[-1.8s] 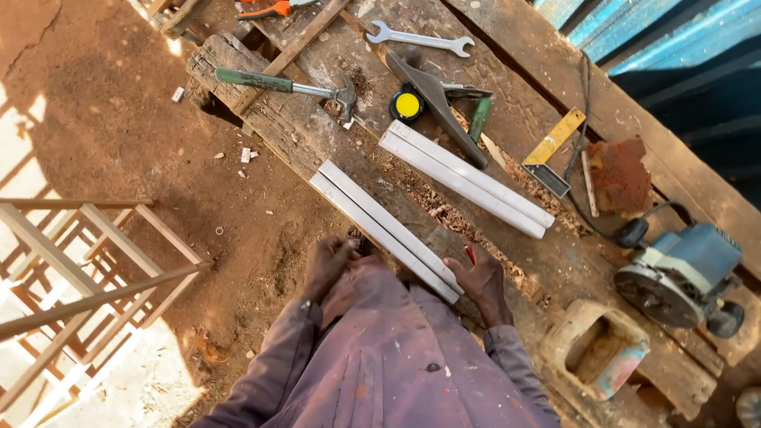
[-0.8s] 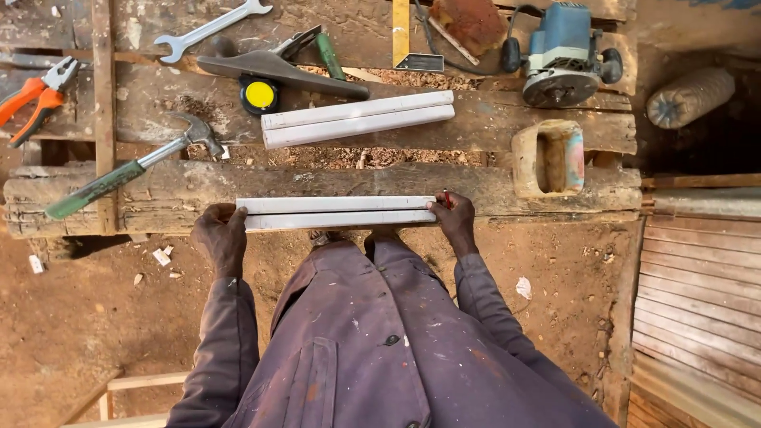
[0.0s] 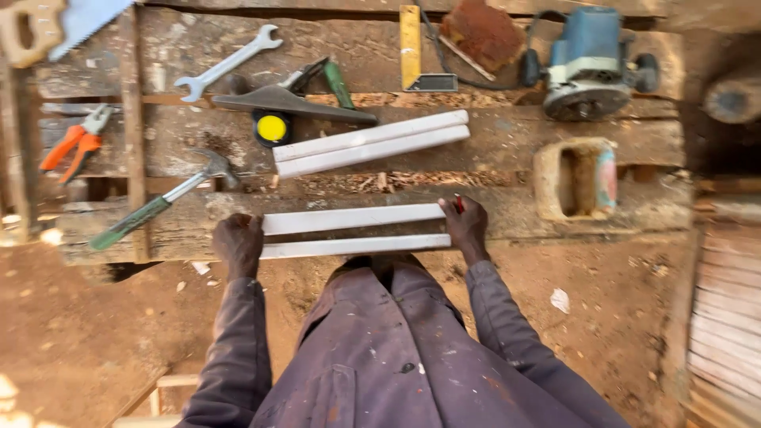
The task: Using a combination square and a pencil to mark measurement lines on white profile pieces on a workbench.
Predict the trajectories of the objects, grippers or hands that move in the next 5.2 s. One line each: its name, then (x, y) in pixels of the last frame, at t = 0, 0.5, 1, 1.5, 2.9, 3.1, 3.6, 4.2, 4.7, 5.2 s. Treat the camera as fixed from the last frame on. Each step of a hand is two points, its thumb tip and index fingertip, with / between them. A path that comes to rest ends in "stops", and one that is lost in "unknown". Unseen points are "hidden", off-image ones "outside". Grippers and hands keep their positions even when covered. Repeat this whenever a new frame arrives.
yellow try square with black stock: (411, 57) (411, 57) (411, 57) (412, 52) (393, 210) (393, 209) (387, 207) (389, 199) stops
red pencil: (459, 204) (475, 204) (458, 176) hidden (414, 238) (417, 241) (411, 250) (448, 226) (426, 216) (405, 202)
left hand: (261, 218)/(257, 224) (285, 163)/(284, 168) (301, 175)/(301, 181) (328, 210)/(320, 221) (384, 214)/(391, 192) (380, 211)/(388, 191) (377, 206)/(384, 189) stops
right hand: (443, 202)/(450, 211) (462, 200)/(464, 209) (446, 172)/(445, 176) (418, 84)/(420, 72) (399, 232)/(391, 238) (401, 235)/(398, 246) (399, 239)/(400, 257) (441, 221)/(425, 232) (424, 214)/(416, 211) (403, 204)/(402, 191)

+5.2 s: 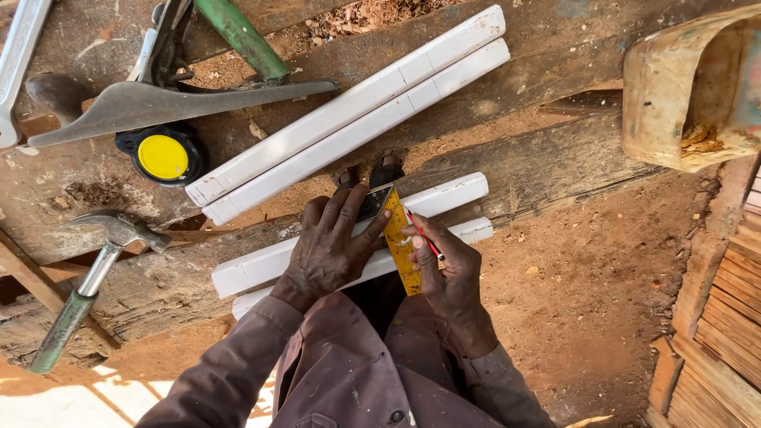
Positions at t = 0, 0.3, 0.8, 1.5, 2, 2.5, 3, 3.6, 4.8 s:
yellow try square with black stock: (398, 233) (398, 232) (399, 232) (400, 232) (401, 234) (418, 230) (431, 222) stops
red pencil: (424, 235) (430, 237) (425, 233) (437, 259) (431, 248) (481, 236) (486, 225) (477, 223) (477, 221)
white profile piece: (352, 234) (354, 233) (353, 234) (354, 234) (356, 235) (362, 234) (367, 230) stops
left hand: (382, 233)/(390, 211) (383, 234)/(389, 212) (383, 234)/(389, 211) (384, 234)/(388, 210) (385, 235)/(390, 213) (407, 233)/(407, 206) (417, 227)/(419, 201) stops
right hand: (422, 240)/(416, 215) (428, 240)/(420, 216) (423, 237)/(414, 212) (430, 258)/(419, 240) (427, 254)/(416, 230) (479, 241)/(471, 221) (484, 230)/(475, 210) (475, 227)/(465, 208) (475, 224)/(465, 206)

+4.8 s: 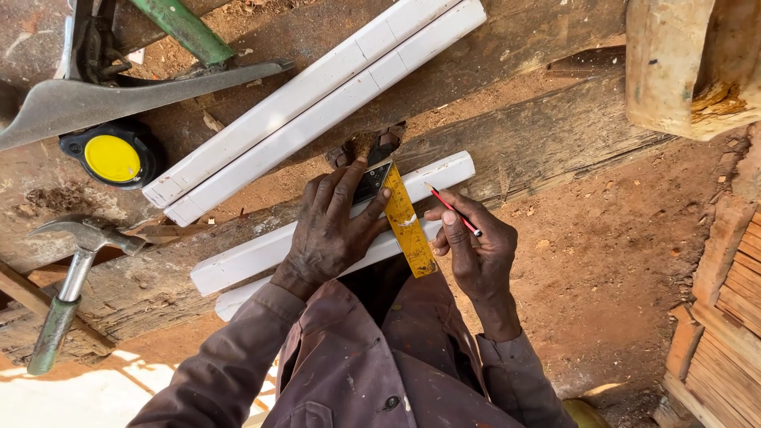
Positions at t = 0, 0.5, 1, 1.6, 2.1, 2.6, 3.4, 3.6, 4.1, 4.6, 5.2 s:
yellow try square with black stock: (403, 214) (403, 212) (405, 213) (405, 215) (407, 225) (325, 249) (662, 155) (678, 155) (670, 145) (554, 179) (351, 135)
red pencil: (454, 210) (452, 208) (452, 209) (438, 231) (474, 244) (560, 237) (731, 223) (744, 222) (729, 206) (627, 214) (431, 129)
white profile piece: (334, 224) (334, 221) (336, 223) (338, 224) (334, 235) (316, 290) (334, 220) (333, 257) (340, 228) (329, 216) (346, 199)
left hand: (391, 214)/(389, 190) (390, 213)/(391, 188) (393, 213)/(390, 189) (396, 216)/(391, 190) (393, 232)/(387, 201) (360, 308)/(389, 267) (313, 219)/(322, 229) (331, 267)/(347, 258) (368, 255)/(332, 243) (357, 227)/(326, 225) (415, 189)/(330, 148)
right hand: (452, 215)/(442, 194) (450, 212)/(441, 192) (450, 214)/(439, 193) (430, 230)/(419, 203) (464, 246)/(462, 230) (482, 267)/(463, 260) (687, 206)/(672, 210) (705, 209)/(687, 212) (687, 196)/(671, 206) (586, 214)/(575, 223) (396, 135)/(399, 148)

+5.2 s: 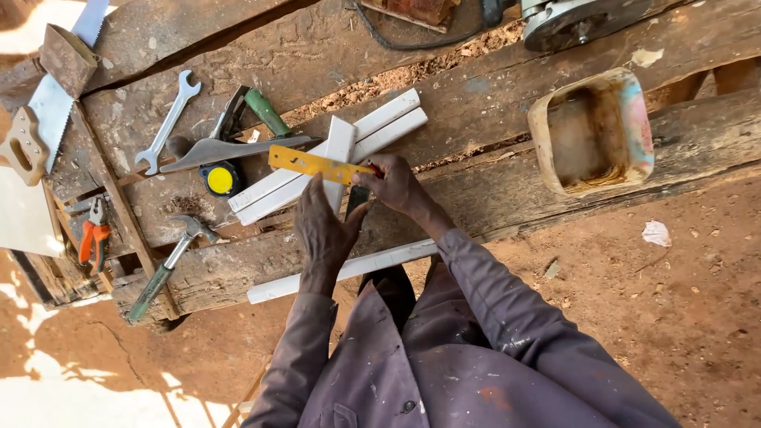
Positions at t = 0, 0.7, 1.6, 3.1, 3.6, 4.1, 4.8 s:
yellow try square with black stock: (329, 169) (322, 154) (322, 154) (322, 153) (326, 138) (325, 137) (320, 135)
red pencil: (376, 170) (374, 157) (391, 153) (407, 149) (423, 147) (410, 141) (347, 121)
white profile piece: (327, 208) (326, 199) (326, 198) (323, 198) (326, 193) stops
left hand: (369, 208)/(319, 175) (363, 192)/(340, 161) (366, 190)/(341, 160) (364, 190)/(339, 157) (369, 176)/(344, 142) stops
right hand: (354, 171)/(357, 179) (352, 158)/(360, 161) (366, 152)/(373, 155) (407, 143)/(402, 153) (424, 142)/(418, 147) (412, 136)/(406, 138) (342, 117)/(337, 120)

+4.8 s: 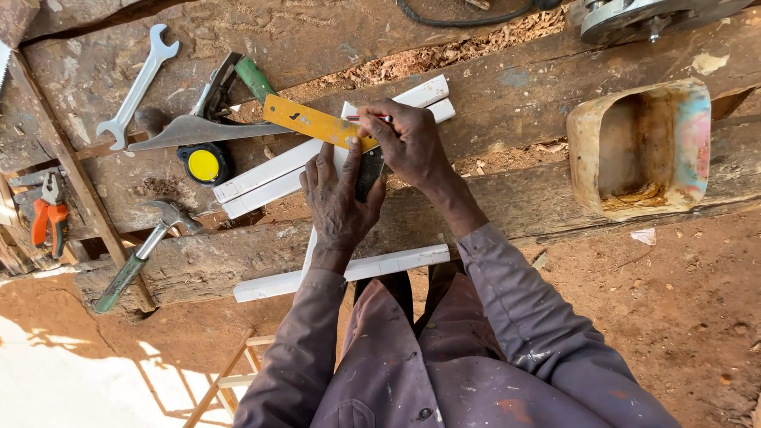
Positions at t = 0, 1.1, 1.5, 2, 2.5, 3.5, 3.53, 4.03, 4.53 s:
yellow try square with black stock: (332, 128) (336, 124) (333, 124) (335, 123) (423, 111) (516, 143) (518, 149) hidden hidden
red pencil: (369, 118) (443, 132) (384, 116) (421, 134) (478, 152) hidden hidden hidden hidden
white profile piece: (329, 194) (330, 191) (328, 192) (327, 196) (330, 197) (279, 249) (286, 249) (316, 226) (309, 231)
white profile piece: (347, 271) (347, 271) (347, 271) (347, 271) (347, 271) (347, 271) (347, 271) (347, 271) (334, 294)
left hand: (383, 175)/(359, 138) (382, 170)/(360, 130) (380, 170)/(358, 131) (383, 171)/(357, 134) (379, 189)/(325, 151) (259, 251)/(250, 239) (258, 250)/(251, 238) (275, 250)/(284, 245) (289, 320)/(311, 335)
right hand: (363, 113)/(355, 114) (449, 126)/(438, 127) (381, 111)/(372, 107) (417, 118)/(421, 132) (455, 146)/(455, 148) (497, 201)/(525, 186) (478, 220)/(500, 201) (423, 238)/(414, 240) unknown

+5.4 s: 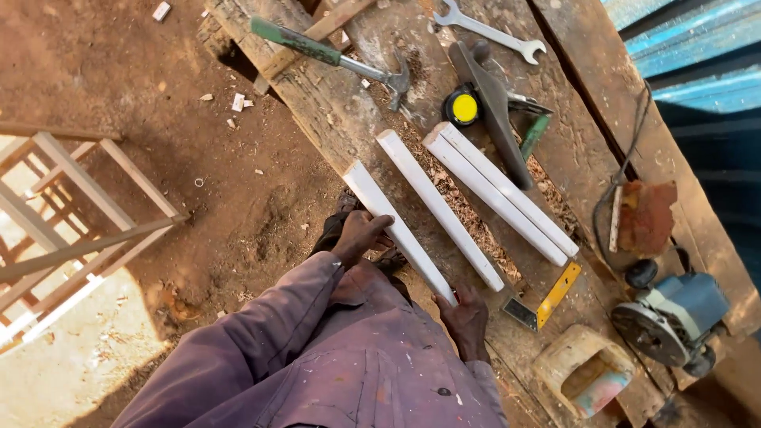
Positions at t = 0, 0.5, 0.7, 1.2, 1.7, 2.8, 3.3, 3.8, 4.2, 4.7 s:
yellow try square with black stock: (552, 302) (552, 302) (552, 302) (558, 303) (556, 403) (516, 334) stops
red pencil: hidden hidden (531, 333) (548, 337) outside (495, 367) (495, 368) (497, 368) (500, 369) (504, 372)
white profile piece: (401, 234) (487, 213) (459, 265) (443, 261) (495, 286) (505, 281) (500, 282) stops
left hand: (392, 219)/(386, 230) (511, 235)/(496, 216) (479, 289)/(495, 262) (452, 281)/(471, 280) (509, 393)/(523, 360) (501, 322)/(528, 319) (493, 321)/(523, 318) stops
right hand: (432, 297)/(447, 287) (441, 290)/(460, 288) (518, 318)/(528, 323) (533, 322)/(543, 333) (526, 415)/outside (490, 347)/(480, 350) (489, 347)/(480, 348) (491, 347)/(483, 351) (495, 347)/(487, 351) (498, 348)/(490, 351)

